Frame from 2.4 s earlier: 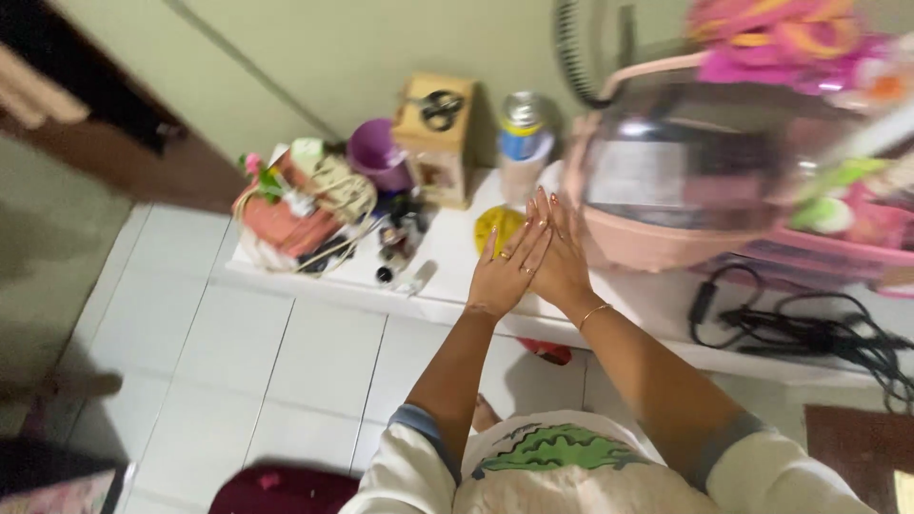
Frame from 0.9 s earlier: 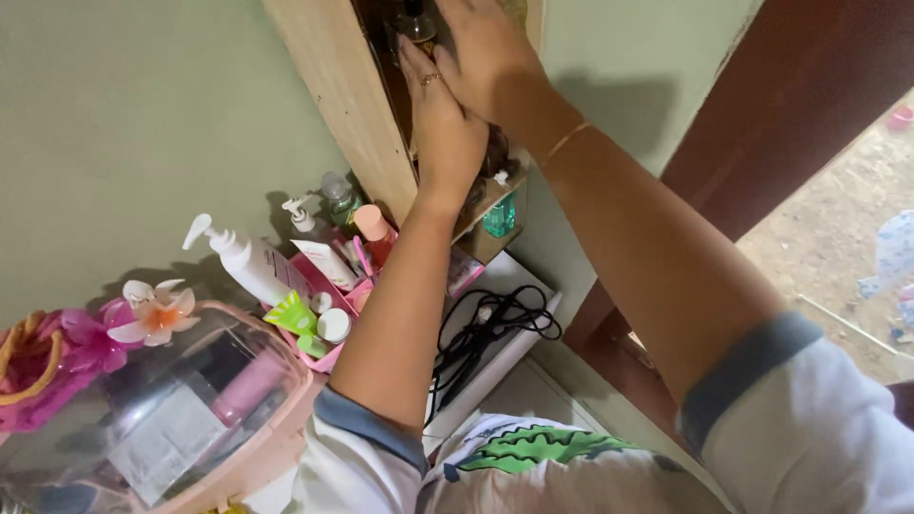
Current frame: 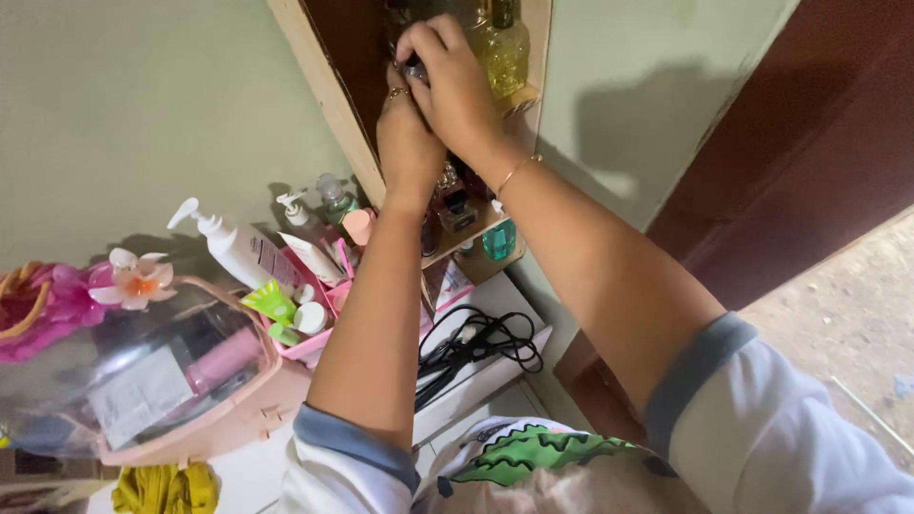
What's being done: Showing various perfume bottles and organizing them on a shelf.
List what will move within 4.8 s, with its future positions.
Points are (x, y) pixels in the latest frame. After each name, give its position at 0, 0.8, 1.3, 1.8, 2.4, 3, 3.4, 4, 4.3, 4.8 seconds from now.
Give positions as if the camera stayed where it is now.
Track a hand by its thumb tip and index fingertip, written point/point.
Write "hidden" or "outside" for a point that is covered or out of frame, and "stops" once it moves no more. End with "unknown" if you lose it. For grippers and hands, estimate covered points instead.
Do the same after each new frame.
black-capped perfume bottle with black and gold label: (416, 71) (434, 161) (480, 327) (523, 432) (572, 491) outside outside outside outside outside
left hand: (427, 87)/(397, 57) (446, 188)/(414, 154) (413, 358)/(433, 274) (458, 489)/(466, 358) outside/(512, 423) outside outside outside outside outside
right hand: (413, 76)/(404, 51) (433, 166)/(422, 121) (568, 318)/(473, 255) (621, 436)/(526, 337) (608, 476)/(556, 397) outside outside outside outside outside

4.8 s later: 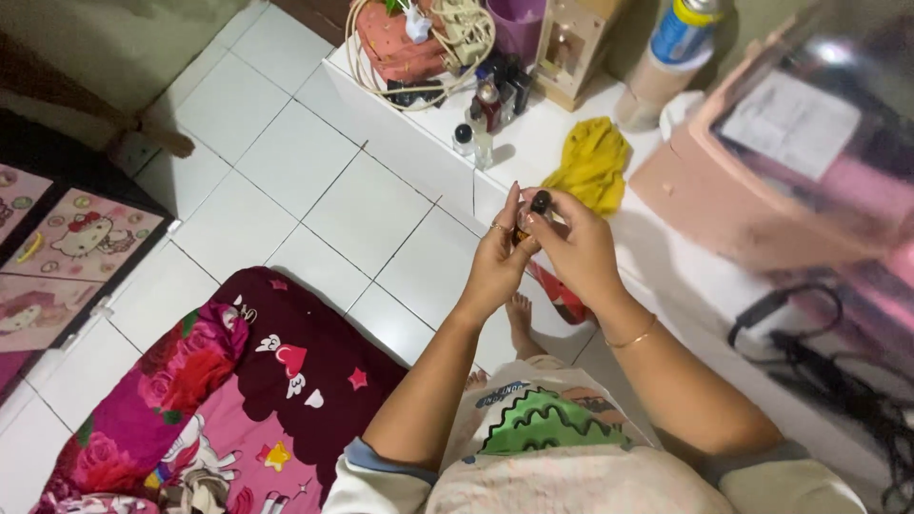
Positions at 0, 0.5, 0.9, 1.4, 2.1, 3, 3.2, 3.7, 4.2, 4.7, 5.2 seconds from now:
black-capped perfume bottle with black and gold label: (534, 217) (504, 158) (503, 169) (497, 169) (480, 150) stops
left hand: (536, 240)/(515, 186) (515, 206)/(496, 190) (521, 208)/(520, 189) (519, 211)/(518, 193) (522, 162)/(490, 131) (588, 239)/(630, 187) (682, 272)/(752, 228) outside outside outside outside
right hand: (531, 221)/(531, 192) (509, 165)/(508, 148) (505, 176)/(502, 161) (501, 178)/(499, 158) (516, 138)/(517, 109) (604, 238)/(614, 181) (699, 275)/(729, 217) outside outside unknown

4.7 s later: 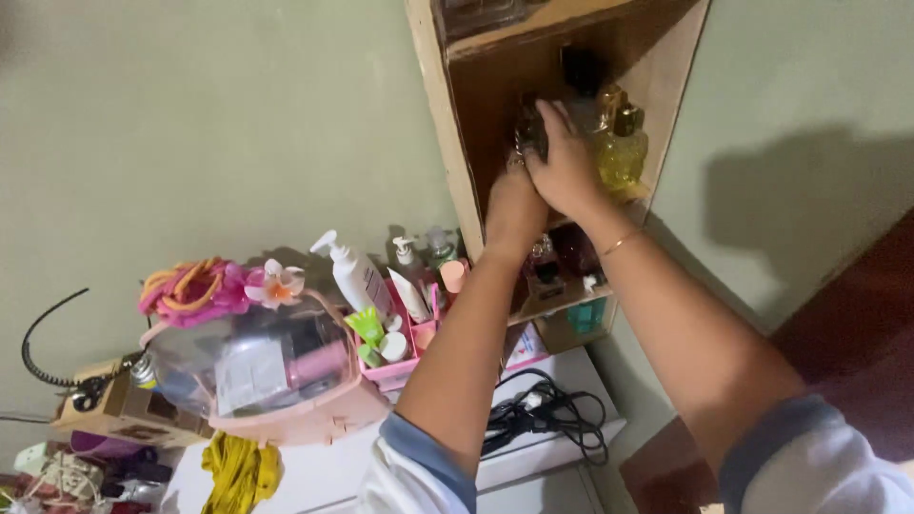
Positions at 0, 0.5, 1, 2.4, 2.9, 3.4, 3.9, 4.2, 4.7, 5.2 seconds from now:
clear perfume bottle with gray cap: (528, 134) (505, 144) (514, 201) (509, 286) (503, 304) (379, 369) outside outside (72, 513) (132, 487)
left hand: (532, 179)/(518, 149) (523, 178)/(510, 154) (525, 240)/(514, 194) (485, 292)/(527, 286) (475, 310)/(515, 299) (326, 410)/(340, 344) outside/(58, 510) outside outside/(123, 506) (181, 506)/(188, 479)
right hand: (529, 150)/(540, 97) (515, 138)/(514, 111) (519, 175)/(508, 143) (528, 262)/(495, 257) (521, 282)/(493, 280) (414, 335)/(385, 332) (149, 474)/(107, 479) outside outside/(85, 497) (148, 497)/(143, 477)

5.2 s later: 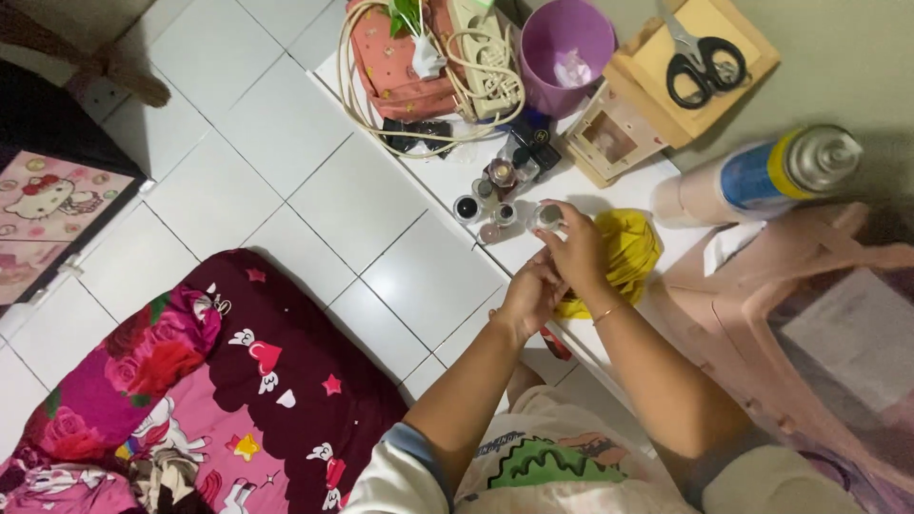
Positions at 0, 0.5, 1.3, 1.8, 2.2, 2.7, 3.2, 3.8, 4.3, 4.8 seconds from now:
clear perfume bottle with gray cap: (544, 220) (531, 214) (540, 186) hidden hidden hidden hidden hidden hidden hidden
left hand: (555, 274)/(569, 244) (550, 264)/(551, 231) (553, 268)/(564, 222) (638, 343)/(678, 316) (854, 462)/outside outside unknown
right hand: (535, 231)/(543, 203) (530, 228)/(533, 200) (553, 254)/(568, 209) (647, 342)/(684, 299) (890, 478)/outside outside unknown

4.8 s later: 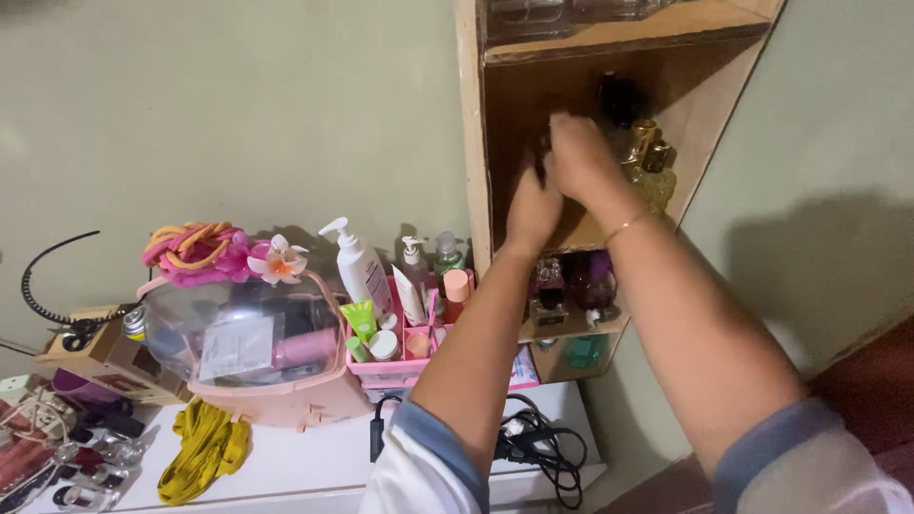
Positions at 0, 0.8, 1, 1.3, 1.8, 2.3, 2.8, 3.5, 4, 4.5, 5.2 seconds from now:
silver-topped perfume bottle with green label: (543, 160) (551, 293) (540, 306) (518, 327) (461, 385) (266, 447) (21, 490) outside (0, 400) (115, 390) (140, 393)
left hand: (554, 164)/(537, 145) (579, 346)/(518, 261) (569, 356)/(510, 270) (529, 361)/(487, 288) (431, 374)/(441, 316) (303, 406)/(335, 414) (50, 469)/(98, 418) outside (83, 429)/(109, 414) (203, 424)/(214, 409) (209, 416)/(219, 406)
right hand: (554, 157)/(555, 139) (582, 296)/(558, 256) (573, 305)/(548, 265) (547, 327)/(536, 281) (470, 390)/(491, 299) (311, 416)/(308, 355) (115, 434)/(125, 376) outside (72, 408)/(76, 376) (165, 411)/(159, 387) (191, 413)/(187, 390)

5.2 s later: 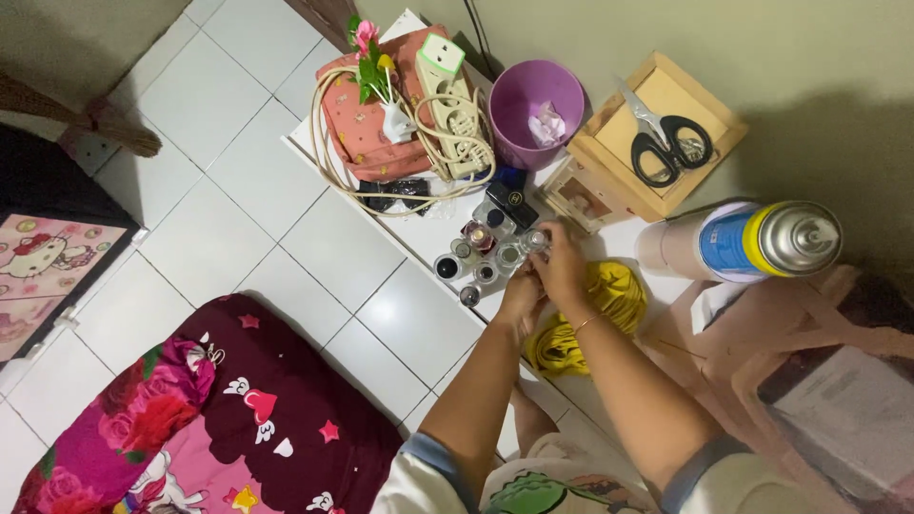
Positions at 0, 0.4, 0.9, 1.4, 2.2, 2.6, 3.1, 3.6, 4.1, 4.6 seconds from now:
left hand: (541, 265)/(553, 255) (544, 277)/(544, 262) (575, 356)/(547, 307) (694, 506)/(769, 489) unknown
right hand: (532, 256)/(543, 225) (539, 268)/(556, 230) (571, 346)/(588, 297) outside/(769, 473) unknown

